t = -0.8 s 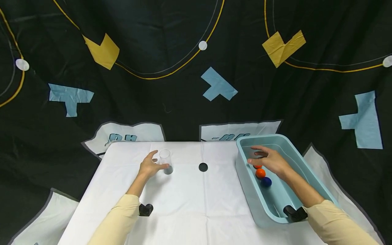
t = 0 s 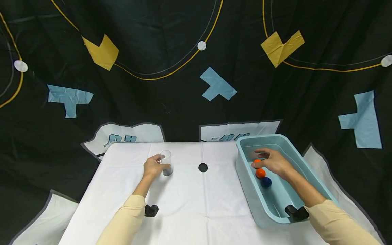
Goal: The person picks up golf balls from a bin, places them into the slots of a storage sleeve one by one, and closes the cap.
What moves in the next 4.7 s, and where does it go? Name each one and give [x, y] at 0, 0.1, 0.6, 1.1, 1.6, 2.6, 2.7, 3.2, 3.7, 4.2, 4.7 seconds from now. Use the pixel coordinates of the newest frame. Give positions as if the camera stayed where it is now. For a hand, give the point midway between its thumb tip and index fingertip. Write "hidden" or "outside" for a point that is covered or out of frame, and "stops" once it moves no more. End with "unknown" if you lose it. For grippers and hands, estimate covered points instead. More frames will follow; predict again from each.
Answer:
clear plastic golf ball sleeve: [167, 163] [167, 164] [172, 160] [173, 160] [173, 163] [176, 166] [176, 165] [175, 166] [176, 166] [178, 166] [182, 165]
blue golf ball: [266, 182] [266, 182] [266, 182] [266, 182] [266, 182] [266, 182] [266, 182] [266, 183] [269, 179] [262, 161] [240, 148]
left hand: [167, 161] [168, 161] [175, 157] [177, 156] [179, 160] [181, 162] [181, 162] [181, 163] [181, 163] [183, 162] [188, 162]
right hand: [254, 158] [255, 158] [259, 155] [264, 160] [269, 169] [267, 176] [266, 177] [267, 179] [268, 175] [261, 156] [239, 144]

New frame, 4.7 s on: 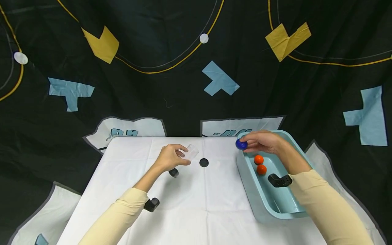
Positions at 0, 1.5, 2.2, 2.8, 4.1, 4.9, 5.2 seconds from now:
clear plastic golf ball sleeve: [183, 161] [190, 162] [191, 162] [188, 163] stops
blue golf ball: [241, 144] [205, 151] [188, 167] [180, 170] [176, 172] stops
left hand: [190, 158] [199, 159] [199, 160] [194, 160] [191, 163] stops
right hand: [241, 140] [205, 148] [204, 149] [224, 139] [269, 162] [265, 166] [263, 167]

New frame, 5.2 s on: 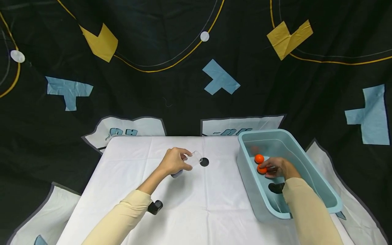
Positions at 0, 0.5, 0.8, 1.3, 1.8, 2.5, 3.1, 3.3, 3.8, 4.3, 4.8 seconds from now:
clear plastic golf ball sleeve: [187, 165] [185, 165] [185, 164] [187, 164] [188, 165] [192, 167] [195, 168] [194, 168] [192, 168] stops
blue golf ball: [178, 172] [177, 172] [177, 171] [178, 172] [180, 172] [184, 173] [187, 174] [186, 175] [185, 175] stops
orange golf ball: [262, 169] [262, 167] [265, 163] [260, 146] [241, 141] [217, 152] [210, 157] [209, 158] [194, 165] stops
left hand: [192, 163] [191, 162] [192, 161] [193, 162] [195, 162] [200, 164] [203, 164] [202, 165] [200, 165] stops
right hand: [264, 166] [263, 164] [265, 159] [260, 142] [240, 138] [216, 150] [209, 155] [209, 156] [214, 152] [239, 138] [261, 142]

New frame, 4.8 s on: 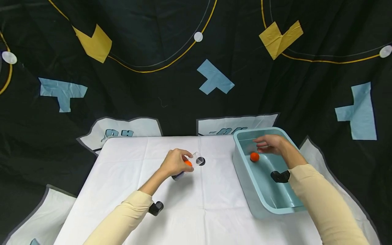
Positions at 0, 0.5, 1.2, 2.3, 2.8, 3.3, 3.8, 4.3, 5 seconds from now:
orange golf ball: [254, 157] [254, 157] [254, 157] [253, 157] [255, 152] [257, 144] [251, 132] [220, 142] [203, 154]
right hand: [256, 141] [261, 151] [261, 158] [255, 157] [257, 152] [258, 142] [253, 130] [220, 140] [201, 154]

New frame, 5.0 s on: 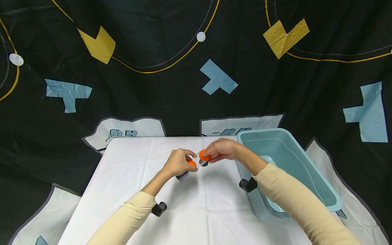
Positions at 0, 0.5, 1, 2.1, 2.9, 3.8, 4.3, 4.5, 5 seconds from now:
clear plastic golf ball sleeve: [190, 167] [189, 167] [180, 169] [179, 171] [180, 171] [185, 171] [186, 172] [188, 171] [191, 172]
blue golf ball: [184, 174] [182, 174] [173, 177] [173, 178] [173, 179] [179, 178] [180, 179] [182, 179] [186, 178]
orange golf ball: [192, 165] [190, 166] [180, 167] [179, 169] [180, 169] [185, 169] [187, 169] [189, 170] [192, 170]
orange golf ball: [205, 155] [198, 160] [187, 162] [186, 164] [187, 164] [191, 164] [194, 165] [195, 165] [197, 166]
left hand: [198, 164] [196, 164] [186, 167] [185, 168] [186, 169] [191, 169] [193, 169] [195, 169] [198, 170]
right hand: [204, 155] [204, 154] [206, 153] [205, 162] [206, 163] [204, 160] [203, 160] stops

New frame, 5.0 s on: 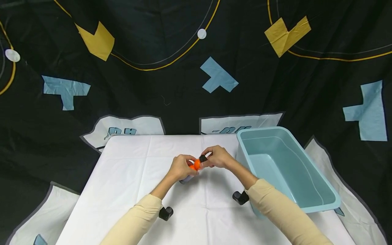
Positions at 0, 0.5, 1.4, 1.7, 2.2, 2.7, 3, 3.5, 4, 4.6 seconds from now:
clear plastic golf ball sleeve: [191, 170] [193, 172] [193, 173] [193, 173] [193, 173] [193, 174] [193, 174] [193, 173] [191, 174] [175, 159]
blue golf ball: [186, 177] [187, 179] [187, 178] [187, 178] [187, 178] [187, 179] [187, 179] [188, 179] [186, 181] [173, 166]
orange golf ball: [192, 169] [193, 171] [193, 173] [193, 173] [193, 173] [192, 174] [192, 174] [193, 173] [190, 174] [174, 159]
orange golf ball: [197, 165] [198, 167] [199, 168] [199, 168] [199, 168] [199, 169] [199, 169] [199, 168] [195, 167] [176, 153]
round black cap: [203, 159] [204, 162] [203, 164] [204, 165] [205, 164] [204, 165] [204, 165] [203, 164] [199, 163] [178, 147]
left hand: [198, 168] [200, 171] [194, 176] [194, 176] [194, 176] [195, 176] [194, 176] [195, 175] [195, 174] [176, 159]
right hand: [202, 162] [203, 165] [203, 163] [204, 163] [203, 164] [203, 165] [203, 165] [203, 165] [199, 162] [212, 160]

